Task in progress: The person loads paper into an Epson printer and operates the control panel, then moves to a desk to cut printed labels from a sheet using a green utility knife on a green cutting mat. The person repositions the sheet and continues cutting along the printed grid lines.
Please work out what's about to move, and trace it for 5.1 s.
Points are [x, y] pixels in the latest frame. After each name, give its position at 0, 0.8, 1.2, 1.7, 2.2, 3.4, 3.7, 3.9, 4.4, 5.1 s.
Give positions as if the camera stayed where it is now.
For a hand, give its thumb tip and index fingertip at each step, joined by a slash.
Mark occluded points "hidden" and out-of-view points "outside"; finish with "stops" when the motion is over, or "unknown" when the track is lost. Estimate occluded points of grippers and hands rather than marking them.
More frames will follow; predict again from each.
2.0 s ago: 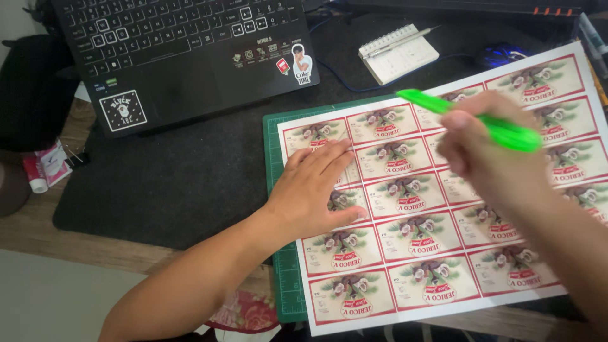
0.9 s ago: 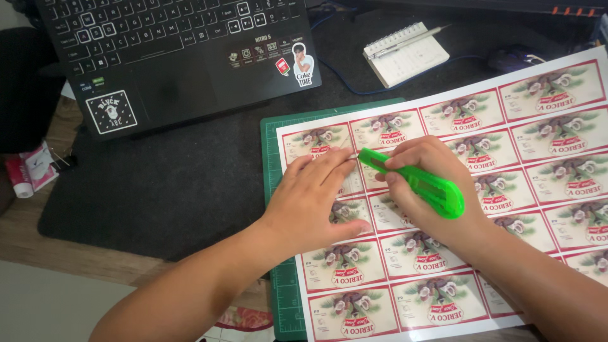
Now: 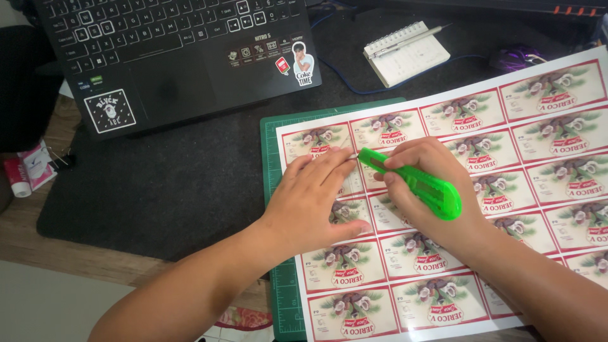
green utility knife: [410, 178] [398, 192] [397, 199] [398, 210] [400, 219] [407, 239] [408, 241] [409, 241] [460, 211] [422, 231]
right hand: [390, 178]/[392, 166] [380, 192]/[387, 176] [377, 199]/[385, 183] [376, 210]/[384, 194] [378, 217]/[385, 202] [383, 238]/[392, 222] [383, 239]/[394, 223] [385, 238]/[393, 222] [436, 213]/[433, 191] [404, 237]/[405, 213]

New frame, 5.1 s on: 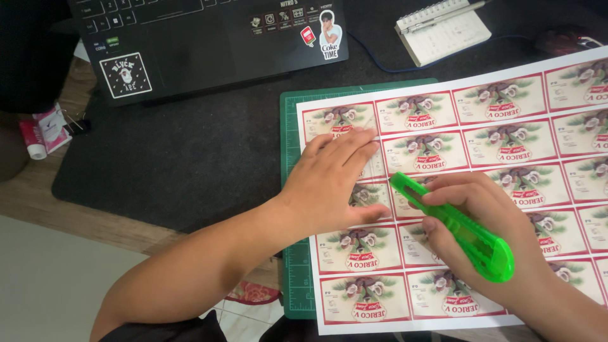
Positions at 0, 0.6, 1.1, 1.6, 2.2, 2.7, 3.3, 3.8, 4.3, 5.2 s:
green utility knife: [450, 222] [446, 225] [451, 225] [440, 231] [433, 244] [437, 258] [440, 270] [441, 279] [442, 281] [445, 233]
sheet of printed labels: [473, 192] [473, 192] [473, 192] [473, 192] [473, 192] [473, 192] [473, 192] [473, 192] [473, 192] [483, 204]
right hand: [430, 226]/[433, 202] [424, 228]/[430, 204] [428, 224]/[433, 202] [416, 232]/[426, 207] [411, 245]/[422, 219] [417, 265]/[425, 237] [418, 280]/[430, 251] [422, 286]/[432, 263] [424, 288]/[437, 268] [430, 260]/[435, 239]

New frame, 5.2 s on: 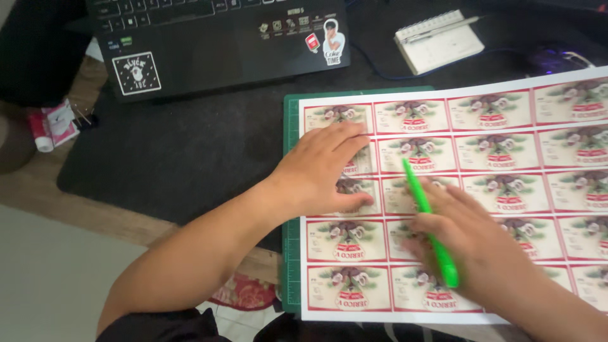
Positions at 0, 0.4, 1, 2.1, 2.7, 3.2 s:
green utility knife: [429, 222] [423, 240] stops
sheet of printed labels: [463, 194] [468, 205] [465, 205] [459, 203] stops
clear plastic ruler: [362, 161] [359, 137] stops
left hand: [367, 200]/[367, 138] [361, 171]/[360, 121] [364, 160]/[364, 113] [364, 157]/[364, 111] [363, 158]/[363, 113] [363, 160]/[361, 116]
right hand: [415, 249]/[420, 227] [405, 267]/[411, 240] [408, 265]/[409, 238] [408, 263]/[411, 241] [411, 265]/[412, 243] [409, 266]/[408, 238]

